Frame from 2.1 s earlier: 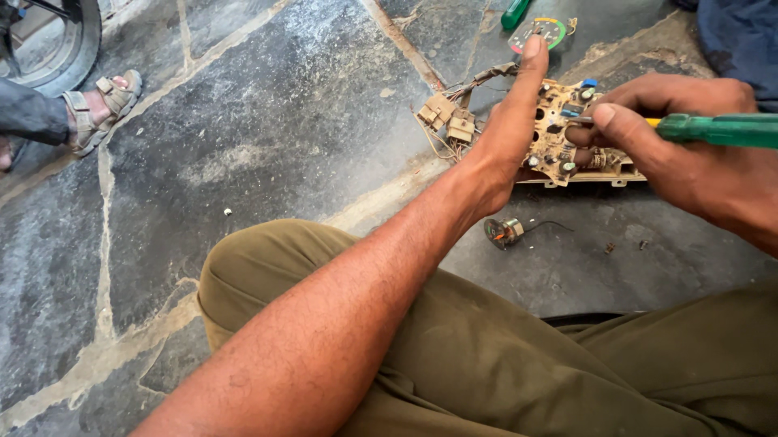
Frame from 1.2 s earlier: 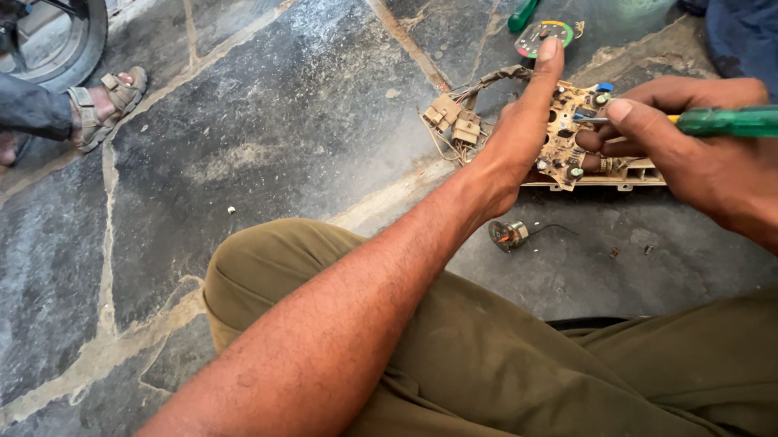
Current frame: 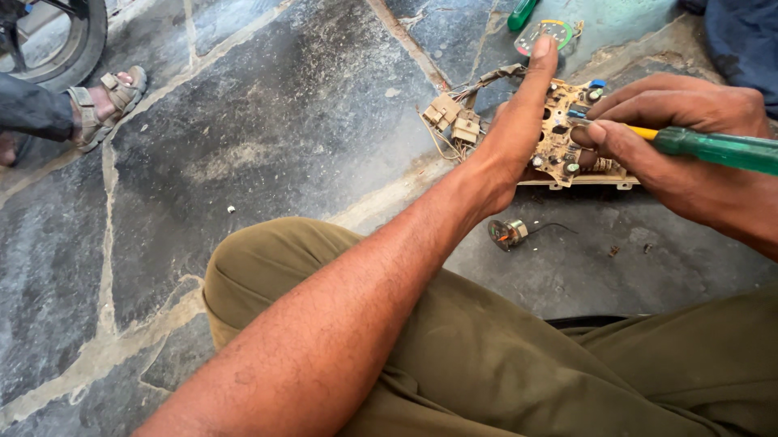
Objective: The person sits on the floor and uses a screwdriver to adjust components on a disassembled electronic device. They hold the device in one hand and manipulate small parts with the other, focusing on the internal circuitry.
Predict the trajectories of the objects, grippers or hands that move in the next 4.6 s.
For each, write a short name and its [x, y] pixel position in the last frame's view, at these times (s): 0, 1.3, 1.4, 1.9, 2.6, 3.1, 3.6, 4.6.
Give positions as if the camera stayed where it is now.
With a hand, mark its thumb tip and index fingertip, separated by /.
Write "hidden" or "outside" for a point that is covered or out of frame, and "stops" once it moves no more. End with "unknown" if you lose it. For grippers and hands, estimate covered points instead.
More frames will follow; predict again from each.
green-handled screwdriver with yellow shaft: [678, 141] [668, 150] [668, 147] [669, 148] [703, 108] [695, 105] [691, 92] [683, 93]
beige circuit board: [562, 131] [556, 130] [559, 131] [566, 137] [568, 139] [565, 142] [565, 145] [564, 158]
left hand: [544, 39]/[545, 71] [521, 48]/[524, 65] [520, 48]/[563, 79] [530, 58]/[542, 81] [546, 83]/[577, 116] [545, 74]/[570, 118] [555, 78]/[583, 120] [562, 89]/[585, 126]
right hand: [597, 124]/[593, 121] [590, 133]/[595, 117] [588, 135]/[593, 119] [595, 129]/[598, 115] [623, 92]/[618, 80] [613, 107]/[612, 86] [600, 104]/[614, 99] [597, 116]/[616, 121]

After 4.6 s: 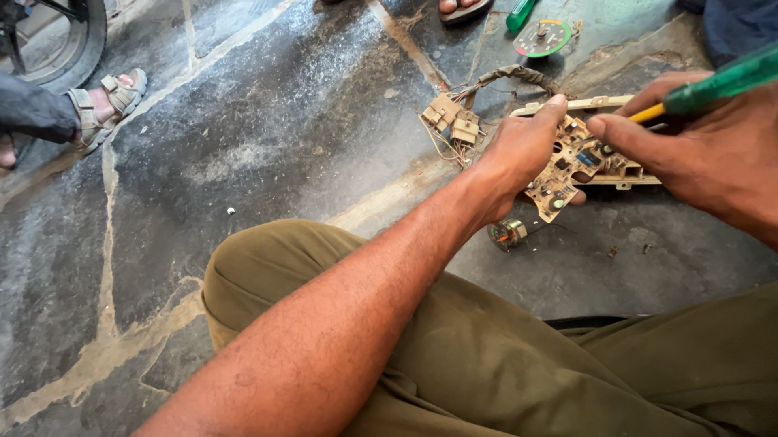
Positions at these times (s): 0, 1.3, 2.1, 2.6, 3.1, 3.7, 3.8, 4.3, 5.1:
green-handled screwdriver with yellow shaft: [681, 101] [679, 139] [684, 134] [680, 137] [681, 137] [683, 138] [681, 138] [681, 134] [686, 125]
beige circuit board: [564, 164] [561, 160] [558, 161] [559, 157] [562, 160] [562, 164] [562, 162] [562, 168] [567, 184]
left hand: [561, 95]/[585, 132] [553, 94]/[569, 132] [556, 94]/[574, 133] [554, 91]/[571, 125] [559, 94]/[578, 123] [560, 95]/[576, 133] [560, 98]/[580, 134] [560, 102]/[579, 139] [578, 114]/[559, 169]
right hand: [596, 123]/[615, 128] [586, 135]/[597, 120] [598, 134]/[600, 134] [591, 135]/[596, 124] [595, 135]/[598, 124] [595, 140]/[602, 132] [595, 142]/[602, 131] [593, 139]/[597, 128] [603, 145]/[601, 151]

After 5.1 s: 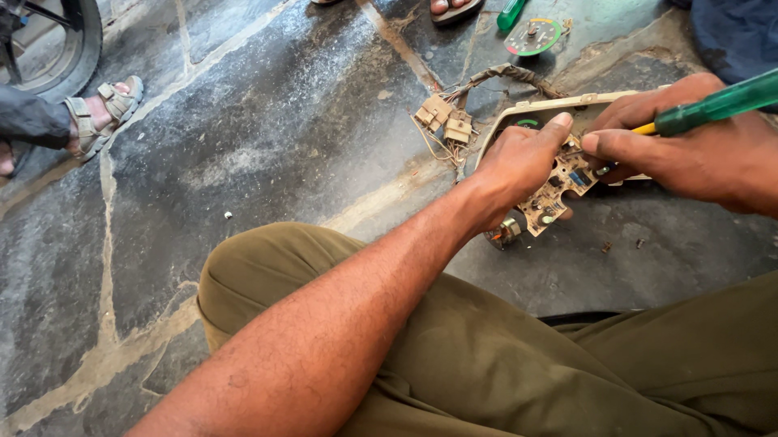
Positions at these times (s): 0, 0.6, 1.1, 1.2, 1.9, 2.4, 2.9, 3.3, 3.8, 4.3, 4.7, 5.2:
green-handled screwdriver with yellow shaft: [673, 121] [674, 132] [662, 145] [662, 143] [679, 122] [675, 127] [679, 131] [683, 121] [693, 122] [684, 135] [659, 172] [656, 180]
beige circuit board: [559, 182] [556, 164] [555, 164] [555, 164] [560, 175] [555, 168] [555, 169] [558, 177] [565, 186] [560, 177] [555, 166] [556, 166]
left hand: [567, 112]/[551, 168] [554, 98]/[577, 135] [551, 93]/[566, 131] [547, 99]/[559, 132] [563, 106]/[580, 157] [554, 100]/[579, 140] [549, 95]/[571, 140] [560, 107]/[576, 152] [568, 121]/[577, 171] [558, 111]/[577, 156] [547, 104]/[567, 135] [544, 107]/[563, 137]
right hand: [592, 143]/[591, 149] [592, 128]/[595, 130] [579, 139]/[584, 134] [578, 137]/[586, 132] [594, 138]/[589, 144] [586, 132]/[592, 137] [586, 136]/[585, 144] [593, 134]/[583, 143] [604, 142]/[592, 149] [594, 145]/[594, 151] [578, 158]/[585, 144] [569, 167]/[574, 144]

